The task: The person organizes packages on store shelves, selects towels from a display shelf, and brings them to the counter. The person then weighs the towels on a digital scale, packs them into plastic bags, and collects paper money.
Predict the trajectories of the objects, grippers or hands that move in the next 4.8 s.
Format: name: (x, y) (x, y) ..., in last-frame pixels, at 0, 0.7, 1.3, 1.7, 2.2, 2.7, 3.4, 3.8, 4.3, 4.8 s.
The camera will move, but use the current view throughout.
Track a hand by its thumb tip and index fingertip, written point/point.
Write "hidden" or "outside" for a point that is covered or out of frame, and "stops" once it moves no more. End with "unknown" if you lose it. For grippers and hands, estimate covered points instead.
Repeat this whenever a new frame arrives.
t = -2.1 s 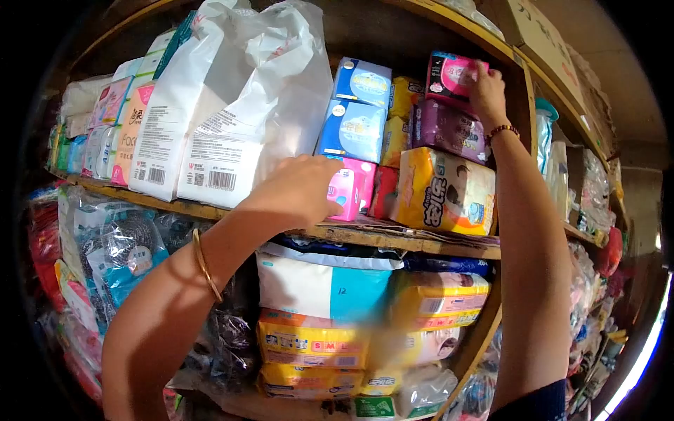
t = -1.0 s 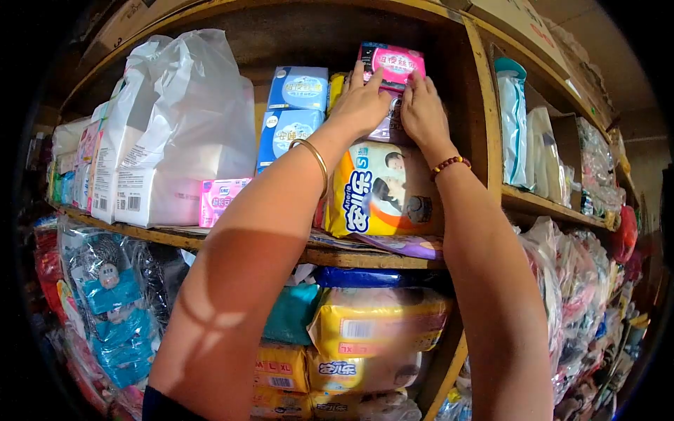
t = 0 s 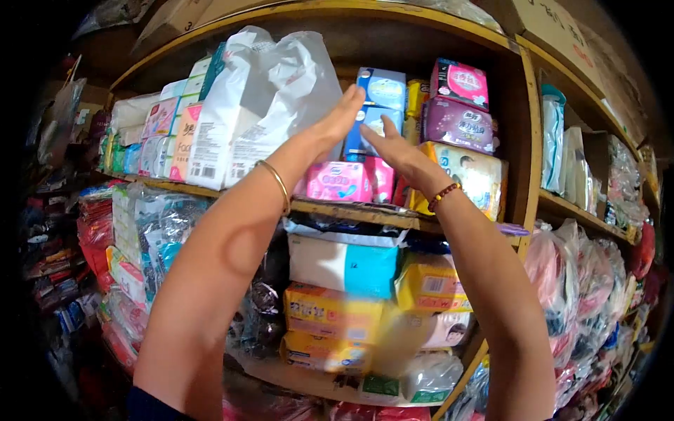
pink sanitary pad pack: (337, 182) (332, 183) (317, 194) (317, 194) (317, 194) (317, 194) (317, 194) (317, 194) hidden hidden
pink sanitary pad pack: hidden hidden hidden outside outside outside outside (355, 306) (365, 148) (347, 179)
left hand: (363, 87)/(352, 83) (324, 126)/(325, 130) (330, 156)/(344, 141) (236, 392)/(232, 358) outside outside outside/(323, 417) (332, 348)/(328, 264) (348, 134)/(331, 111) (317, 137)/(334, 149)
right hand: (358, 126)/(384, 117) (360, 188)/(361, 164) (363, 148)/(379, 132) outside/(268, 386) outside outside outside (346, 341)/(399, 272) (353, 143)/(381, 113) (347, 180)/(379, 160)

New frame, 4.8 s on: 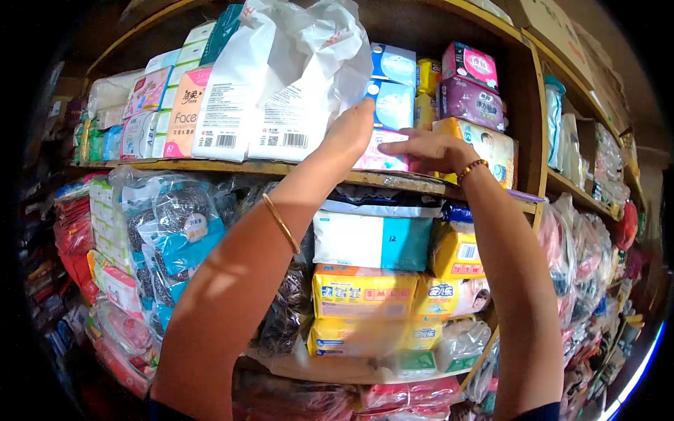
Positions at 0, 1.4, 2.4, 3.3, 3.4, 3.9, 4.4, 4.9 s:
pink sanitary pad pack: (380, 151) hidden (418, 153) stops
pink sanitary pad pack: hidden outside (440, 284) (367, 145) stops
left hand: (364, 103)/(371, 118) outside (417, 350)/(424, 275) (320, 143)/(327, 111) (318, 172)/(328, 138) outside outside outside
right hand: (384, 151)/(403, 133) outside (461, 323)/(467, 251) (365, 113)/(366, 105) (382, 116)/(381, 100) outside outside outside

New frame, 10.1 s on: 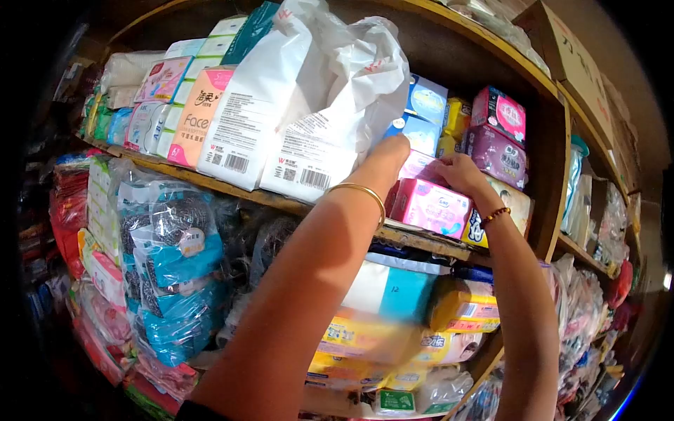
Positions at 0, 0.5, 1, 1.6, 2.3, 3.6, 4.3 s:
pink sanitary pad pack: (423, 168) (426, 166) hidden hidden hidden (476, 213) hidden
pink sanitary pad pack: hidden hidden outside outside outside (449, 399) (452, 156)
left hand: (402, 136)/(402, 148) (412, 140)/(416, 160) (339, 309)/(373, 293) outside outside/(211, 418) (397, 391)/(454, 338) (422, 121)/(406, 121)
right hand: (433, 166)/(439, 174) (419, 206)/(425, 180) (349, 384)/(371, 313) outside outside (506, 353)/(445, 340) (451, 153)/(445, 154)

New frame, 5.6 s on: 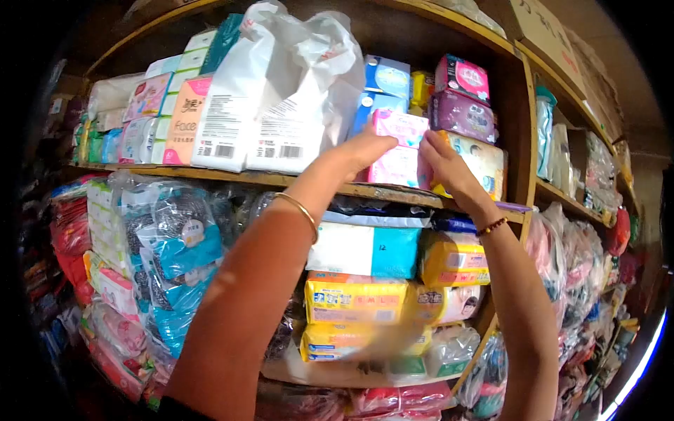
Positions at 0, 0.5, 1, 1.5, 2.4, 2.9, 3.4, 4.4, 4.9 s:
pink sanitary pad pack: (400, 128) (406, 130) (357, 123) stops
white plastic tissue bag with handles: (302, 105) (302, 105) (301, 97) (308, 86) (299, 68) stops
left hand: (401, 142)/(402, 134) (405, 140)/(386, 106) (289, 161)/(286, 129) (289, 161)/(292, 122) (209, 114)/(198, 79) (138, 110)/(135, 86) (141, 120)/(141, 98) (92, 121)/(92, 100) (93, 118)/(95, 99)
right hand: (426, 142)/(425, 145) (434, 139)/(431, 138) (290, 60)/(310, 46) (294, 33)/outside (239, 106)/(255, 63) (160, 96)/(167, 68) (152, 107)/(163, 84) (104, 124)/(109, 106) (100, 128)/(107, 108)

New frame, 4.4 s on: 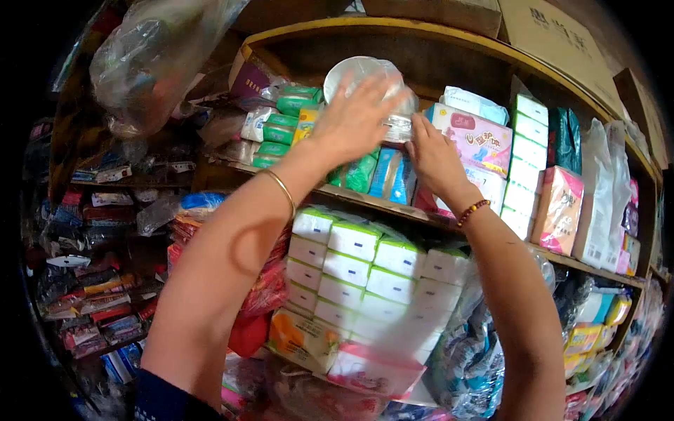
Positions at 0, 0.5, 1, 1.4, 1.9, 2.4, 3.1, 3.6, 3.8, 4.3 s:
clear bag of dark rolls: (559, 326) (559, 326) (559, 326) (559, 326) (559, 326) (559, 326) (559, 326) (559, 326) (559, 326) (547, 342)
clear bag of white rolls: (523, 350) (523, 350) (523, 350) (523, 350) (523, 350) (523, 350) (523, 350) (524, 346) (530, 329) (523, 361)
left hand: (385, 126)/(400, 92) (380, 120)/(382, 89) (427, 161)/(434, 131) (430, 173)/(438, 146) (395, 342)/(409, 315) (376, 352)/(387, 328) (464, 363)/(482, 325) (532, 377)/(539, 351) (547, 363)/(566, 345) (556, 334)/(564, 324)
right hand: (410, 144)/(415, 117) (392, 143)/(402, 117) (505, 130)/(521, 114) (457, 186)/(461, 158) (404, 354)/(421, 318) (378, 366)/(389, 341) (465, 399)/(493, 384) (523, 356)/(543, 346) (521, 358)/(537, 344) (540, 363)/(551, 352)

